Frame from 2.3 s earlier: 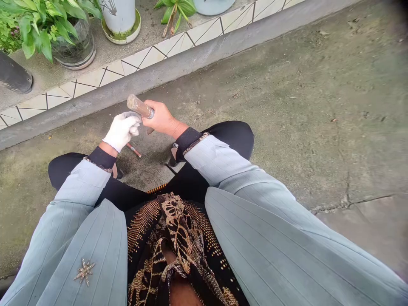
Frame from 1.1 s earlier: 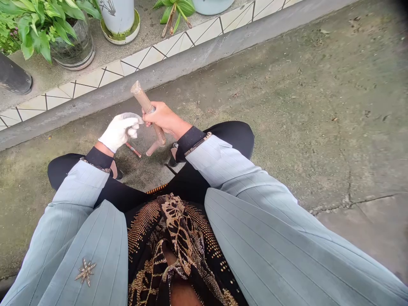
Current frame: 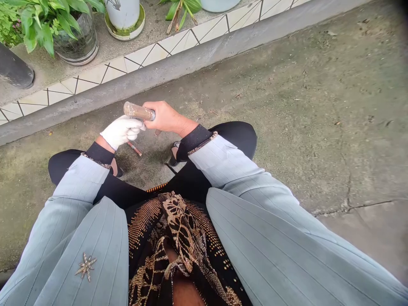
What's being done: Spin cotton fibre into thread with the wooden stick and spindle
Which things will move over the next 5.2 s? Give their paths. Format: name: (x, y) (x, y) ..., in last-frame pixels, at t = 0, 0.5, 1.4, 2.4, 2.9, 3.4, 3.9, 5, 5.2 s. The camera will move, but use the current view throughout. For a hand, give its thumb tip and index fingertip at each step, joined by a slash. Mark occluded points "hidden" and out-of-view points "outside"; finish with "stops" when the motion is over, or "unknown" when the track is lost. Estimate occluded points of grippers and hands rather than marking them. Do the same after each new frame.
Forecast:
crooked wooden stick wound with grey thread: (148, 116) (155, 114) (150, 115) (150, 115) (154, 112) (159, 119) (173, 112) (165, 152) (167, 150)
right hand: (142, 126)/(146, 118) (143, 119)/(147, 112) (146, 124)/(147, 117) (141, 123)/(148, 116) (141, 118)/(147, 112) (144, 116)/(150, 109) (158, 89)/(163, 93) (169, 155)/(169, 155) (171, 158)/(167, 155)

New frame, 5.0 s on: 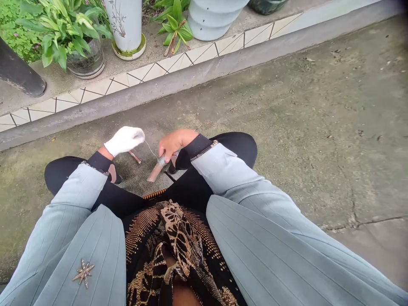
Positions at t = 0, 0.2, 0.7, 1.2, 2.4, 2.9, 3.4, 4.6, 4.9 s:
crooked wooden stick wound with grey thread: (163, 160) (165, 156) (165, 115) (161, 115) (157, 148) (156, 136) (159, 122) (160, 136) (162, 117)
left hand: (141, 140)/(141, 143) (139, 135)/(142, 137) (141, 132)/(144, 134) (144, 135)/(147, 138) (147, 143)/(148, 146) (146, 132)/(144, 135) (149, 140)/(147, 144) (150, 132)/(146, 137) (145, 129)/(146, 134)
right hand: (168, 163)/(167, 163) (169, 164)/(165, 161) (161, 115)/(157, 116) (147, 119)/(148, 114) (161, 155)/(157, 155) (155, 144)/(159, 143) (155, 125)/(158, 127) (157, 142)/(154, 142) (159, 121)/(162, 125)

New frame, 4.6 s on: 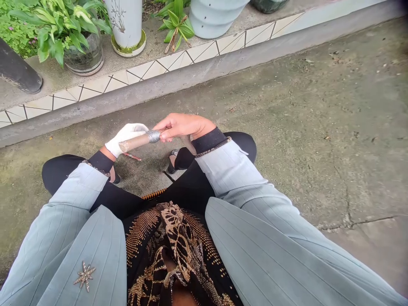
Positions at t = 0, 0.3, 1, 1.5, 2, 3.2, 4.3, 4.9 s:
crooked wooden stick wound with grey thread: (159, 135) (162, 115) (163, 114) (161, 119) (161, 119) (159, 116) (159, 116) (162, 114)
left hand: (149, 131)/(145, 136) (145, 128)/(145, 132) (150, 134)/(149, 138) (148, 124)/(150, 130) (154, 124)/(148, 129) (148, 116)/(144, 121) (135, 126)/(139, 127) (143, 118)/(145, 124)
right hand: (157, 141)/(154, 141) (159, 119)/(162, 124) (157, 109)/(156, 115) (162, 115)/(154, 120) (162, 119)/(150, 123) (150, 109)/(148, 112) (149, 111)/(148, 113) (161, 108)/(156, 113)

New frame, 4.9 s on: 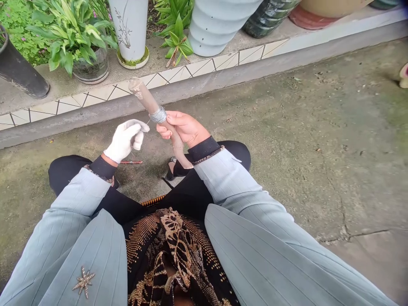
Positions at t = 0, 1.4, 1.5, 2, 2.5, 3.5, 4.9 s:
crooked wooden stick wound with grey thread: (163, 122) (159, 124) (161, 123) (154, 119) (148, 137) (152, 121) (160, 109)
thin reddish spindle stick: (131, 162) (131, 162) (131, 162) (131, 162) (131, 162) (127, 155) (135, 145)
left hand: (144, 125)/(146, 131) (150, 132)/(145, 133) (146, 130)/(144, 131) (131, 127)/(133, 128) (128, 136)/(127, 142) (143, 135)/(140, 143) (142, 138)/(140, 142)
right hand: (162, 116)/(157, 120) (158, 121)/(148, 124) (160, 118)/(151, 121) (145, 113)/(140, 116) (151, 138)/(149, 139) (151, 124)/(152, 125) (149, 109)/(159, 113)

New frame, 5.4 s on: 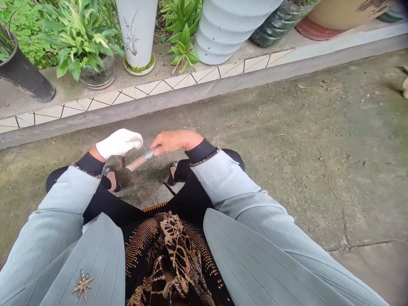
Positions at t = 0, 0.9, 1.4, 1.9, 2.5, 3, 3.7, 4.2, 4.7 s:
crooked wooden stick wound with grey thread: (154, 151) (156, 151) (165, 111) (163, 108) (158, 130) (162, 125) (164, 156) (167, 122) (157, 134)
thin reddish spindle stick: (123, 161) (125, 161) (156, 140) (131, 158) (135, 157) (133, 148) (131, 157) (136, 149) (139, 152)
left hand: (139, 145)/(137, 149) (148, 151)/(142, 155) (151, 143)/(146, 149) (149, 144)/(146, 148) (146, 147)/(144, 150) (147, 141)/(140, 145) (150, 151)/(148, 155) (136, 124)/(140, 131) unknown
right hand: (155, 155)/(157, 157) (159, 154)/(158, 155) (159, 107)/(161, 119) (165, 101)/(156, 112) (159, 134)/(161, 135) (155, 132)/(155, 133) (166, 158)/(166, 159) (172, 125)/(162, 130) (159, 136)/(153, 139)

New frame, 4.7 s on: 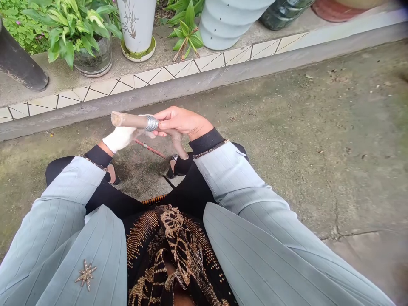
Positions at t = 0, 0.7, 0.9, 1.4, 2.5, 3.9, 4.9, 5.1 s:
crooked wooden stick wound with grey thread: (157, 125) (164, 105) (160, 122) (163, 138) (159, 144) (167, 113) (166, 119) (163, 112)
thin reddish spindle stick: (138, 144) (142, 147) (143, 148) hidden (127, 149) (142, 151) (139, 152) (138, 152)
right hand: (159, 127)/(152, 130) (154, 108)/(160, 115) (161, 124)/(163, 126) (162, 146)/(156, 146) (159, 149)/(162, 149) (165, 119)/(168, 120) (158, 129)/(161, 128) (154, 117)/(162, 119)

